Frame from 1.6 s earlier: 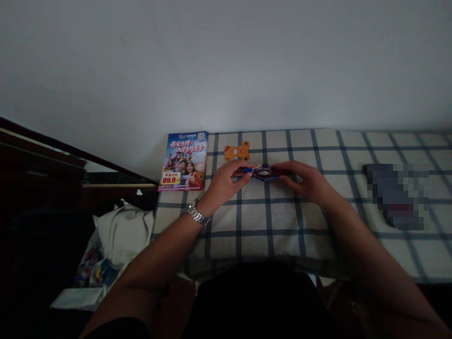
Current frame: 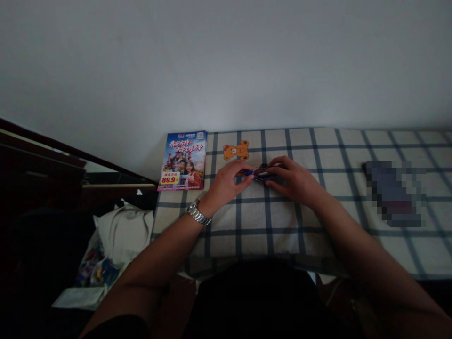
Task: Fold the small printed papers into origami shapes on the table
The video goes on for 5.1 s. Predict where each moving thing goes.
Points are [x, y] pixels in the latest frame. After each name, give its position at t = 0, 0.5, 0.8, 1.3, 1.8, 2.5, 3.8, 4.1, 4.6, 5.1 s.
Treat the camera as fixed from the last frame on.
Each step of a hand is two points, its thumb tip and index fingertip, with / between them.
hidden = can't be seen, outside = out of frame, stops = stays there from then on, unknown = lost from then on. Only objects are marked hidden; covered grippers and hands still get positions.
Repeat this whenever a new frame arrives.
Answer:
left hand: [253, 177]/[255, 171] [250, 173]/[251, 168] [250, 171]/[251, 169] [261, 191]/[263, 168] [259, 188]/[261, 171] [259, 187]/[261, 175] [261, 185]/[258, 183] [257, 184]/[256, 183] [254, 176]/[257, 173] [251, 175]/[255, 171]
right hand: [268, 183]/[263, 173] [271, 180]/[264, 162] [270, 184]/[262, 164] [269, 186]/[263, 166] [269, 187]/[263, 167] [268, 190]/[265, 175] [269, 185]/[266, 184] stops

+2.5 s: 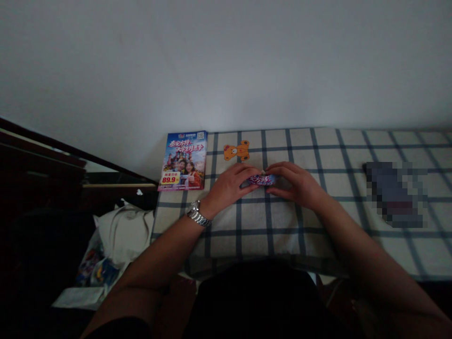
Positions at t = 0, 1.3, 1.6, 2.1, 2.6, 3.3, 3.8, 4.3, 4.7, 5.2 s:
left hand: [260, 187]/[261, 175] [261, 185]/[258, 183] [257, 184]/[257, 183] [255, 177]/[258, 174] [252, 175]/[256, 171] [256, 179]/[260, 171] [258, 186]/[259, 171] stops
right hand: [268, 190]/[265, 175] [269, 185]/[267, 184] [270, 184]/[265, 180] [270, 184]/[268, 183] [270, 184]/[267, 184] [268, 180]/[264, 177] [261, 177]/[260, 178] stops

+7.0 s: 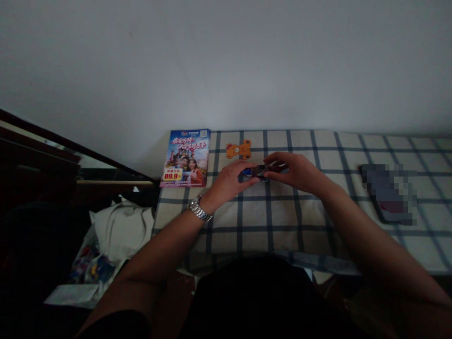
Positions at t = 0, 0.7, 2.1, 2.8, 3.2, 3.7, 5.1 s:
right hand: [266, 175]/[264, 165] [270, 175]/[269, 167] [268, 179]/[268, 166] [266, 187]/[263, 168] [267, 187]/[265, 170] [268, 185]/[267, 171] [273, 180]/[270, 177]

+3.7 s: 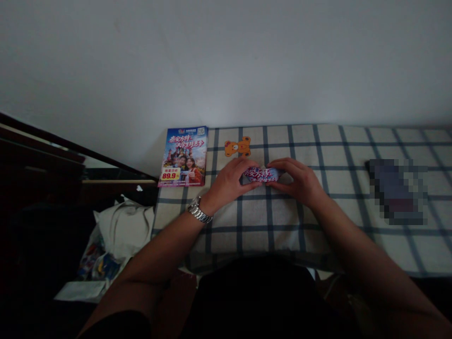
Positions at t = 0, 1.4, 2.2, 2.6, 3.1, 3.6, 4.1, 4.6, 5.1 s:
right hand: [268, 183]/[267, 168] [273, 178]/[270, 175] [273, 177]/[270, 176] [273, 177]/[269, 168] [275, 172]/[274, 163] [273, 174]/[270, 164] [267, 180]/[260, 165] [266, 182]/[258, 171] [265, 182]/[258, 170]

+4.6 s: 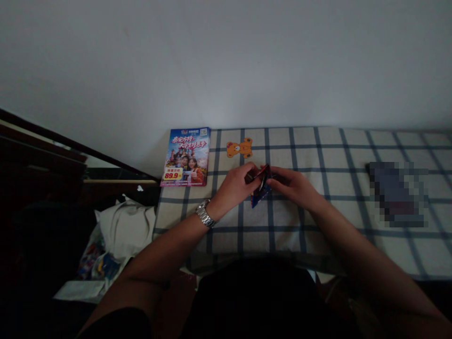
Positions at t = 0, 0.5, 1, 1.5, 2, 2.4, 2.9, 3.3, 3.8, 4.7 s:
folded printed paper origami boat: [262, 185] [263, 184] [262, 184] [266, 181] [272, 180] [271, 179] [269, 179] [269, 180] [269, 178] [273, 176]
left hand: [260, 178]/[259, 179] [262, 177]/[259, 179] [260, 179]/[256, 180] [263, 177]/[260, 176] [269, 180]/[265, 177] [269, 179]/[264, 176] [268, 176]/[263, 175] [269, 178]/[263, 178] [267, 176]/[264, 174] [270, 184]/[269, 170]
right hand: [267, 183]/[259, 172] [267, 182]/[260, 171] [267, 182]/[260, 170] [269, 178]/[262, 168] [270, 178]/[267, 171] [271, 176]/[267, 170] [270, 176]/[267, 168] [269, 176]/[269, 169] [270, 176]/[268, 170] [273, 174]/[270, 165]

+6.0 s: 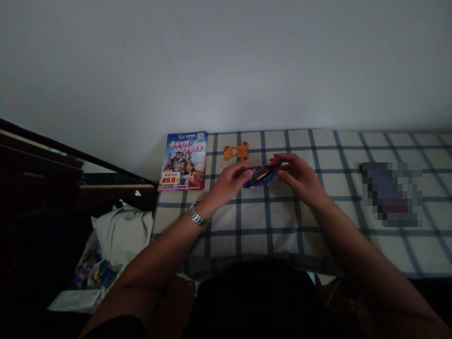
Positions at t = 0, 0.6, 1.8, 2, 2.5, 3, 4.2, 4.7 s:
folded printed paper origami boat: [261, 175] [263, 171] [295, 150] [315, 148] [325, 144] stops
left hand: [255, 171]/[256, 171] [254, 173]/[252, 163] [248, 171]/[248, 163] [248, 170]/[249, 163] [249, 171]/[250, 164] [249, 171]/[250, 166] [206, 180]/[210, 172] [193, 190]/[196, 177]
right hand: [276, 173]/[274, 158] [280, 165]/[278, 163] [306, 153]/[309, 148] [322, 153]/[328, 147] [327, 153]/[333, 149] [324, 152]/[326, 146] [275, 167]/[272, 164] [275, 167]/[272, 165]

